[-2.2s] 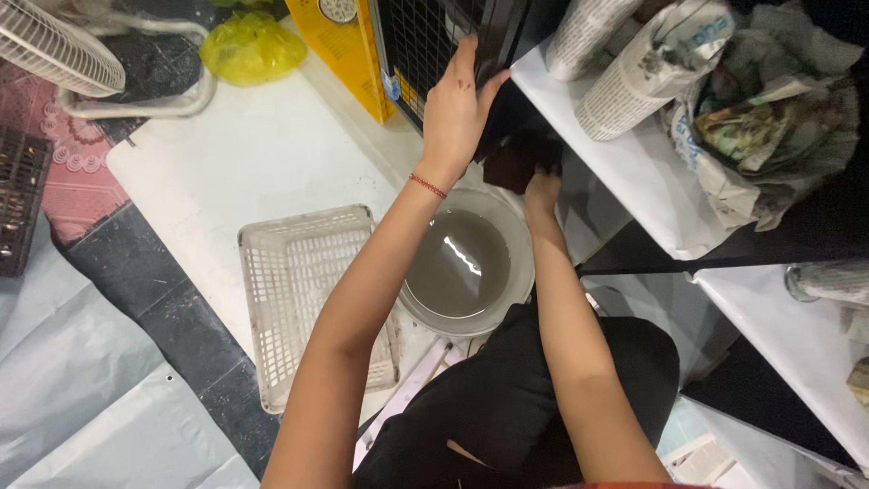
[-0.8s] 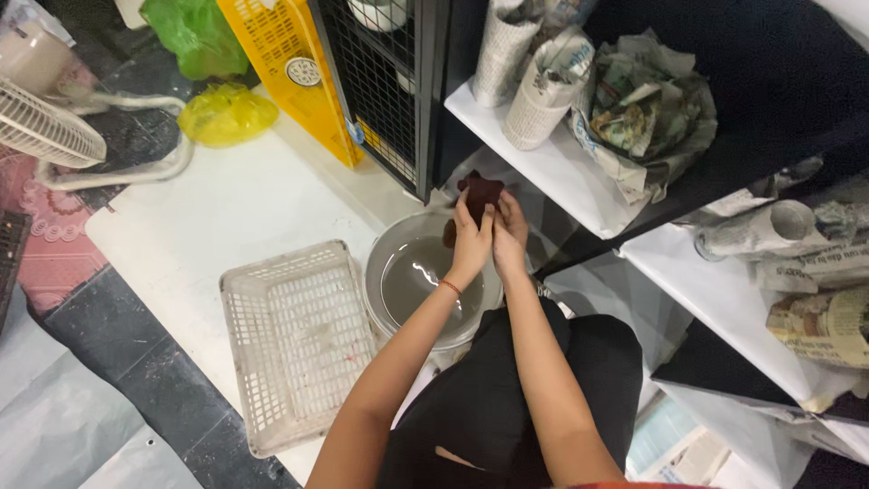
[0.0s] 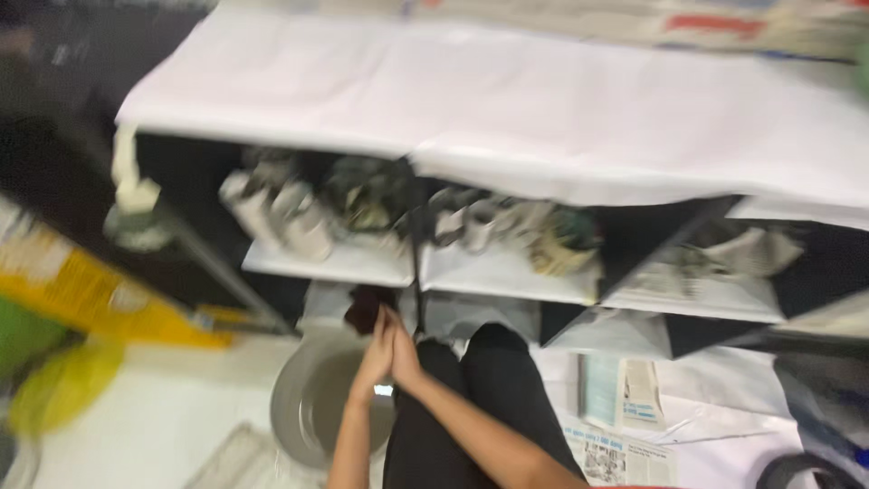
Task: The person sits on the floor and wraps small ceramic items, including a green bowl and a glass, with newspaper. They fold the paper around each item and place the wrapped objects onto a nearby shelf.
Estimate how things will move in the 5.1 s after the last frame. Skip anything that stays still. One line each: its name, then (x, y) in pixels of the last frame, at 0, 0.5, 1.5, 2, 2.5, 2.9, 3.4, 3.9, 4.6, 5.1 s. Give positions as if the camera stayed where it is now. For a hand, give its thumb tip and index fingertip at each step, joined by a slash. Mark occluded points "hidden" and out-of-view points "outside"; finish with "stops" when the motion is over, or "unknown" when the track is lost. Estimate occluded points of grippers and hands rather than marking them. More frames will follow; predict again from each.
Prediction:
green ceramic bowl with pink flowers: hidden outside outside (525, 357) (424, 374) (419, 369) (413, 367) (398, 368) (412, 349) (425, 352)
left hand: (394, 323)/(384, 303) (670, 390)/(676, 296) (842, 104)/(818, 85) (454, 329)/(507, 298) (390, 362)/(432, 334) (387, 363)/(427, 335) (383, 359)/(427, 333) (362, 362)/(406, 332) (433, 384)/(398, 363) (441, 366)/(409, 355)
right hand: (390, 324)/(386, 301) (633, 340)/(662, 296) outside (493, 419)/(550, 311) (421, 385)/(435, 336) (428, 367)/(431, 337) (444, 361)/(438, 329) (480, 336)/(466, 334) (460, 354)/(436, 317) (492, 359)/(448, 343)

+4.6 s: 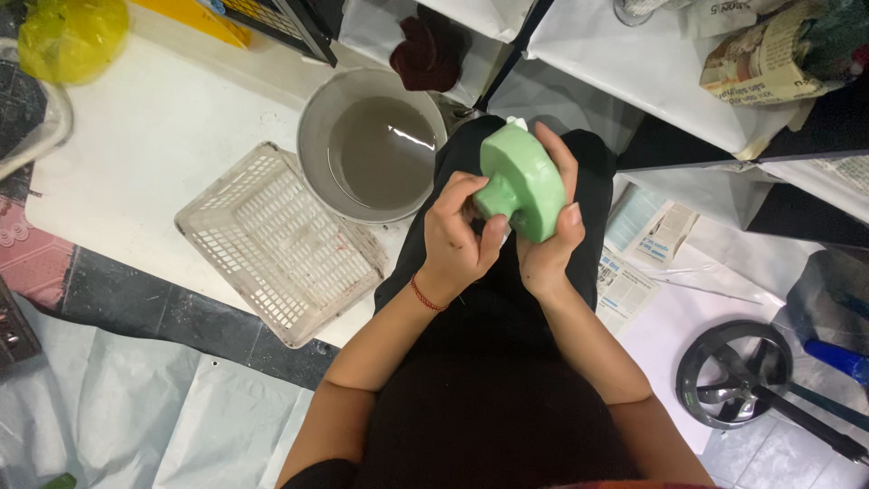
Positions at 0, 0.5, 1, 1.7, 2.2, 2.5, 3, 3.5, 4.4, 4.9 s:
green ceramic bowl with pink flowers: (520, 182) (528, 185) (498, 201) (493, 243) (495, 258) (493, 260) (507, 259) (503, 239) (497, 235) (492, 221)
left hand: (510, 218)/(475, 181) (532, 202)/(496, 178) (478, 177)/(486, 175) (499, 222)/(517, 208) (507, 246)/(526, 223) (509, 249)/(525, 221) (505, 256)/(515, 220) (498, 249)/(501, 215) (482, 229)/(501, 199) (492, 226)/(497, 195)
right hand: (578, 204)/(542, 131) (593, 207)/(534, 164) (501, 256)/(552, 143) (534, 200)/(490, 183) (552, 218)/(524, 193) (546, 232)/(523, 190) (563, 223)/(518, 187) (546, 251)/(535, 180) (508, 268)/(500, 217) (487, 282)/(487, 225)

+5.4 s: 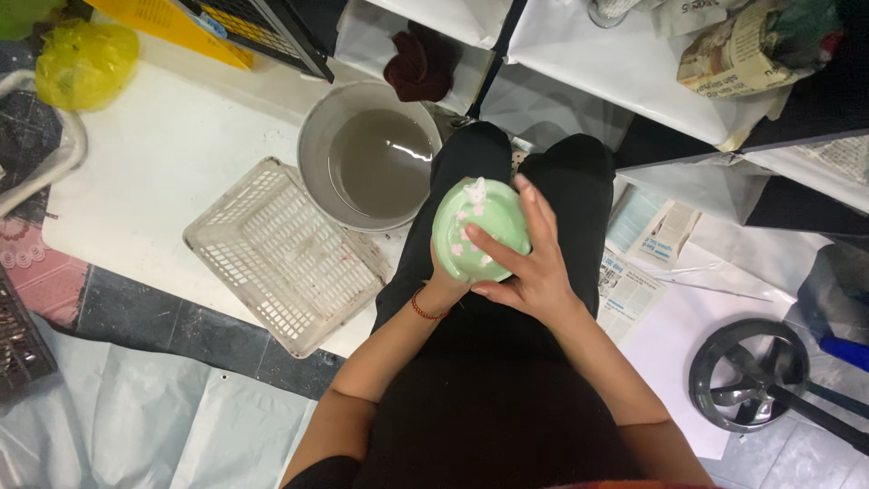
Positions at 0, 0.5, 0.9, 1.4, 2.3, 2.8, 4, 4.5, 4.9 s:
green ceramic bowl with pink flowers: (481, 231) (478, 223) (481, 207) (664, 73) hidden hidden hidden hidden hidden
newspaper sheet with blue headline: hidden hidden hidden outside outside outside (383, 67) (416, 154) (415, 158)
left hand: (482, 238)/(479, 197) (469, 221)/(479, 194) (477, 212)/(475, 181) (500, 92)/(568, 10) unknown
right hand: (471, 290)/(470, 232) (461, 272)/(461, 240) (478, 269)/(486, 244) (568, 190)/outside unknown

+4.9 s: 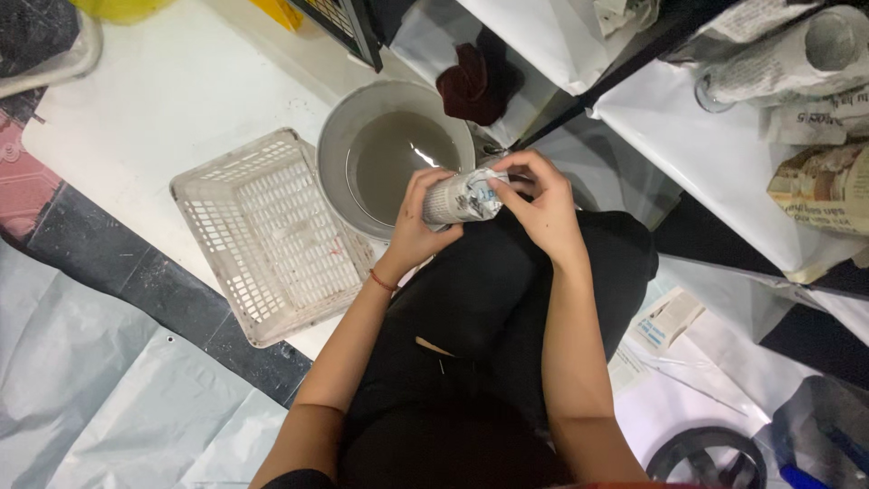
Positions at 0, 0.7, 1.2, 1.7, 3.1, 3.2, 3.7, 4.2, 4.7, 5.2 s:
newspaper sheet with blue headline: (464, 197) (453, 179) (448, 174) (452, 187) (474, 168) (461, 177) (445, 169) (423, 143) (413, 141) (404, 140)
small clear glass: hidden hidden hidden hidden hidden hidden (438, 179) (457, 192) (456, 178) (506, 179)
left hand: (460, 225)/(450, 176) (448, 207)/(427, 166) (450, 200)/(418, 162) (454, 214)/(430, 170) (446, 210)/(421, 168) (445, 205)/(413, 165) (424, 198)/(452, 191) (439, 196)/(466, 196) (418, 194)/(433, 181) (405, 181)/(425, 169)
right hand: (492, 183)/(499, 169) (474, 186)/(483, 180) (478, 179)/(486, 176) (483, 179)/(488, 157) (546, 162)/(534, 158) (531, 162)/(502, 169) (446, 200)/(472, 148) (515, 180)/(484, 157) (434, 214)/(463, 210) (490, 199)/(528, 196)

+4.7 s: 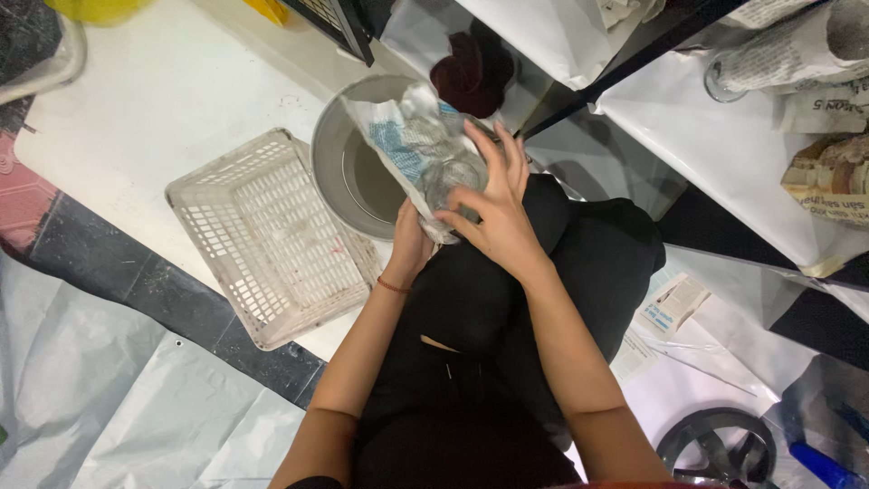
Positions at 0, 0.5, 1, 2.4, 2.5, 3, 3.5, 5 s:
newspaper sheet with blue headline: (410, 143) (402, 143) (522, 176) (561, 308) (556, 341) (573, 297) (531, 312) (523, 348)
small clear glass: (455, 181) (504, 183) hidden hidden hidden hidden hidden hidden
left hand: (417, 197)/(432, 183) (404, 186)/(423, 172) (521, 214)/(542, 199) (455, 231)/(485, 203) (498, 304)/(487, 208) (489, 299)/(477, 276) (423, 285)/(432, 288) (502, 340)/(546, 291)
right hand: (433, 222)/(462, 216) (489, 205)/(528, 200) (607, 123)/(634, 103) (644, 320)/(657, 294) (636, 329)/(642, 307) (579, 335)/(625, 294) (574, 353)/(552, 348) (552, 392)/(604, 317)

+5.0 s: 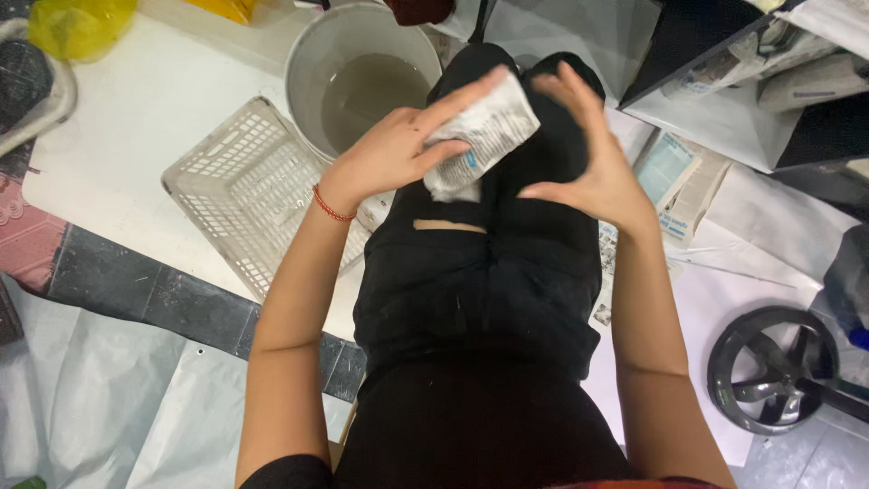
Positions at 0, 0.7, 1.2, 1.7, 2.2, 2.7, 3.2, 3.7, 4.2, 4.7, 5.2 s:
newspaper sheet with blue headline: (478, 136) (480, 105) (481, 181) (480, 171) (491, 135) (519, 125) (499, 91) (488, 102) stops
left hand: (466, 156)/(490, 76) (453, 155)/(458, 139) (439, 157)/(456, 146) (466, 167)/(458, 146) (479, 153)/(462, 60) (505, 165)/(509, 134) (497, 143)/(492, 109) outside outside outside outside
right hand: (525, 189)/(553, 87) (526, 119)/(523, 108) (535, 163)/(527, 167) (553, 158)/(546, 161) (528, 147)/(530, 94) (534, 88)/(527, 79) (530, 39)/(528, 20) outside outside outside outside

